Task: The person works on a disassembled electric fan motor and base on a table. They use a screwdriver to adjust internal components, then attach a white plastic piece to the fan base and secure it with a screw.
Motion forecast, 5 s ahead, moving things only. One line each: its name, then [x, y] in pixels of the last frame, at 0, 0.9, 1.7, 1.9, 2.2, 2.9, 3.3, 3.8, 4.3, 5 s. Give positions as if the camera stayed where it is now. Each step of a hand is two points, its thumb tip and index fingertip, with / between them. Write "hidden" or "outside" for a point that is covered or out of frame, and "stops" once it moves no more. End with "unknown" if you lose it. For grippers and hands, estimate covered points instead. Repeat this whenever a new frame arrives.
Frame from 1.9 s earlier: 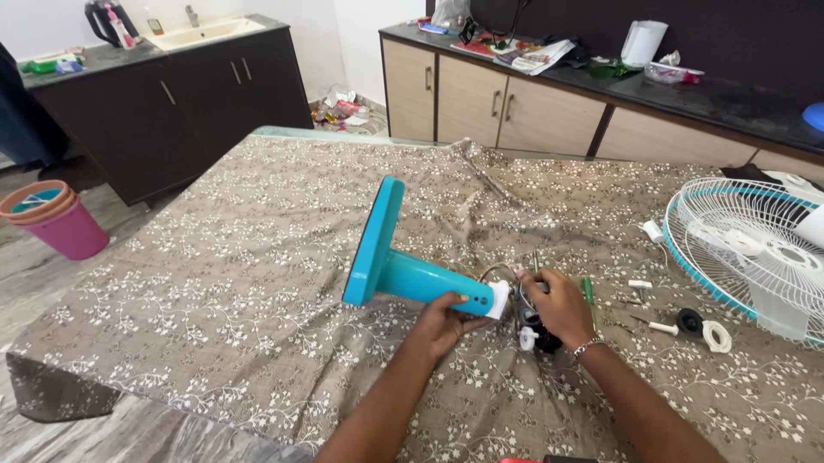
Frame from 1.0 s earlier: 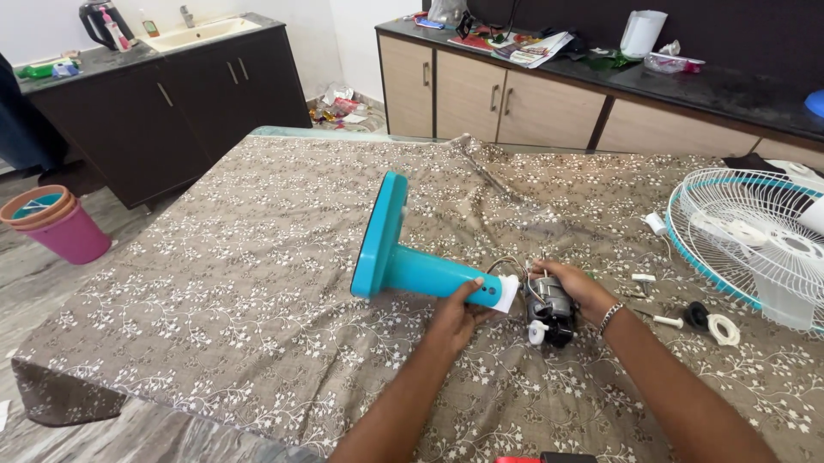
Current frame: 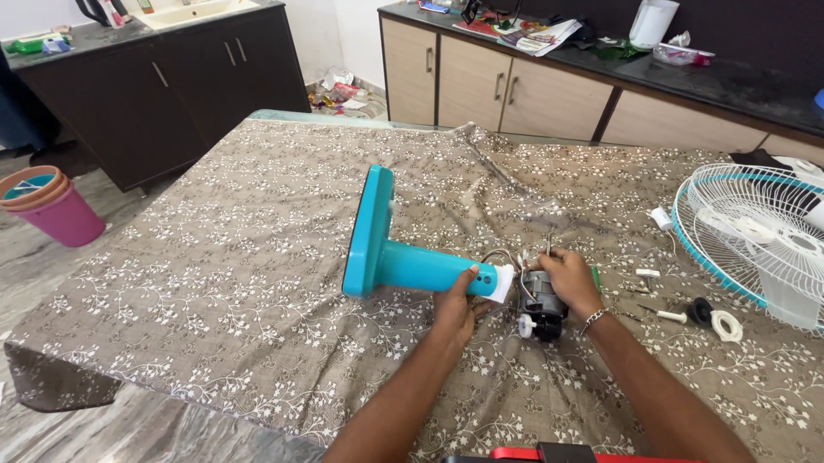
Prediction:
left hand: [474, 269]/[471, 269] [473, 269]/[473, 268] [471, 267]/[470, 266] [471, 267]/[469, 268] [471, 267]/[469, 268] [557, 340]/[540, 305] [533, 331]/[529, 302] [538, 334]/[531, 300] [534, 335]/[531, 301] [435, 268]/[407, 270]
right hand: [541, 258]/[535, 263] [537, 247]/[533, 268] [531, 339]/[538, 303] [530, 338]/[535, 306] [525, 336]/[533, 304] [580, 307]/[573, 308] [567, 314]/[562, 319] [566, 317]/[560, 319] [566, 317]/[558, 324] [570, 325]/[562, 311]

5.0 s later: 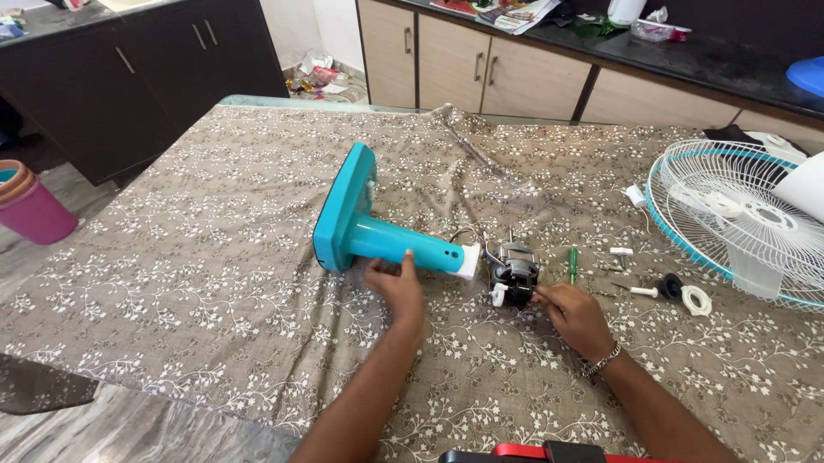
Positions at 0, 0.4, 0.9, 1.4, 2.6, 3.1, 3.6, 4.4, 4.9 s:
small white plastic wing knob: [622, 252] [622, 252] [622, 252] [622, 252] [622, 252] [622, 252] [618, 251] [613, 249] [575, 214]
left hand: [408, 253]/[381, 257] [425, 244]/[427, 257] [442, 238]/[446, 247] [453, 249]/[450, 249] [440, 253]/[443, 254] [442, 255]/[448, 251] stops
right hand: [543, 303]/[535, 290] [534, 304]/[535, 300] [528, 310]/[540, 297] [510, 235]/[510, 232] [513, 239]/[517, 237] [519, 238]/[516, 239] [594, 239]/[602, 239] [618, 252]/[609, 245] [574, 219]/[574, 212]

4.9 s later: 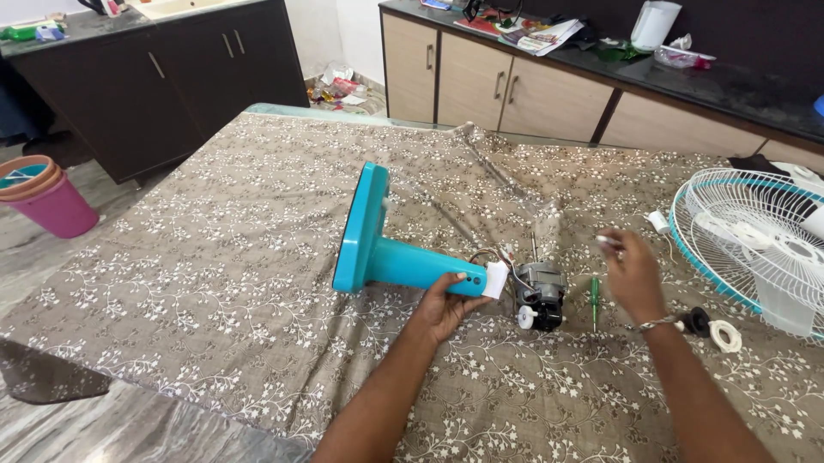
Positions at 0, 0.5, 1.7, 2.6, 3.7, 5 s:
teal fan base: [385, 256] [383, 254] [392, 244] stops
small white plastic wing knob: [603, 239] [508, 262] [504, 265] [492, 265] [469, 276] [471, 278]
right hand: [601, 243]/[601, 237] [505, 266]/[507, 253] [505, 274]/[507, 260] [493, 284]/[491, 269] [477, 305]/[469, 283] [480, 299]/[489, 276]

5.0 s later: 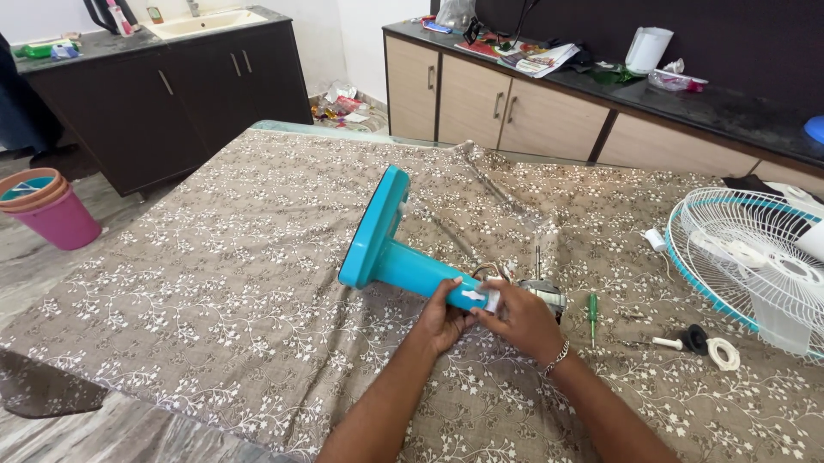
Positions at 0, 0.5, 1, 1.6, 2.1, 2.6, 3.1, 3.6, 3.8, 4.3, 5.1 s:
right hand: [481, 316]/[489, 292] [478, 307]/[489, 297] [480, 313]/[484, 293] [469, 309]/[470, 284] [468, 307]/[491, 298] [481, 315]/[468, 288] [475, 317]/[489, 306] [485, 303]/[470, 291] [487, 304]/[471, 287] [474, 305]/[481, 281] [478, 308]/[466, 297]

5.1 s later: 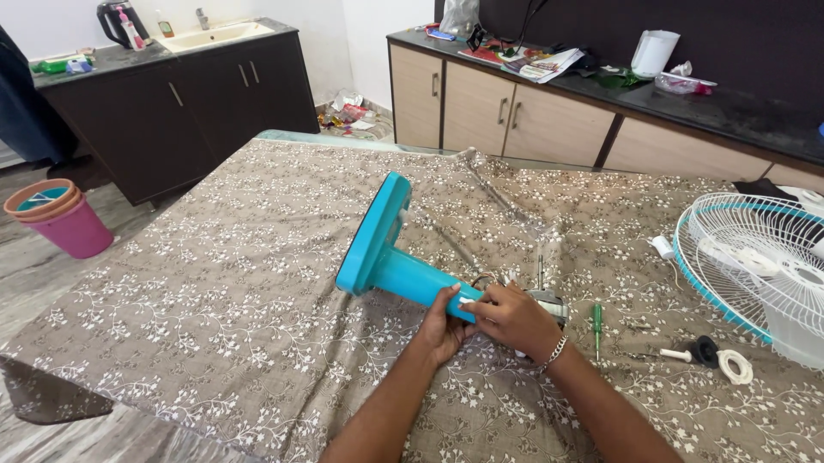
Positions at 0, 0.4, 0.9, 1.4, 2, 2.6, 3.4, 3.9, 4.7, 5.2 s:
metal and black fan motor: [551, 307] [551, 307] [551, 307] [551, 307] [551, 307] [527, 335] stops
left hand: [454, 285]/[471, 291] [457, 287]/[473, 292] [456, 288]/[472, 293] [444, 284]/[469, 286] [426, 280]/[471, 286] [445, 282]/[470, 290] [450, 286]/[463, 290] [452, 294]/[461, 295] stops
right hand: [475, 318]/[462, 308] [488, 318]/[465, 306] [496, 316]/[468, 309] [479, 309]/[459, 298] [471, 314]/[465, 298] [505, 288]/[507, 282] [502, 294]/[505, 283] stops

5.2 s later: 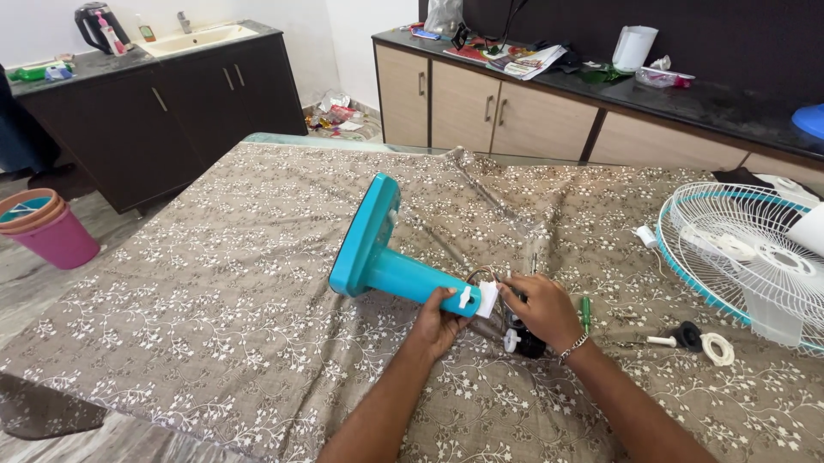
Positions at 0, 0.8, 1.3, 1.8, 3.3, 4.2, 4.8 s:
small metal screw: hidden hidden [626, 320] [574, 284] [474, 321] [477, 319] [471, 315]
left hand: [451, 289]/[459, 290] [452, 291]/[459, 290] [445, 283]/[454, 290] [462, 321]/[443, 323] [464, 323]/[469, 297] [472, 323]/[470, 299] [463, 314]/[455, 285]
right hand: [501, 291]/[504, 282] [614, 304]/[615, 297] [628, 328]/[627, 320] [577, 288]/[572, 291] [483, 319]/[479, 339] [491, 320]/[477, 334] [476, 320]/[473, 321]

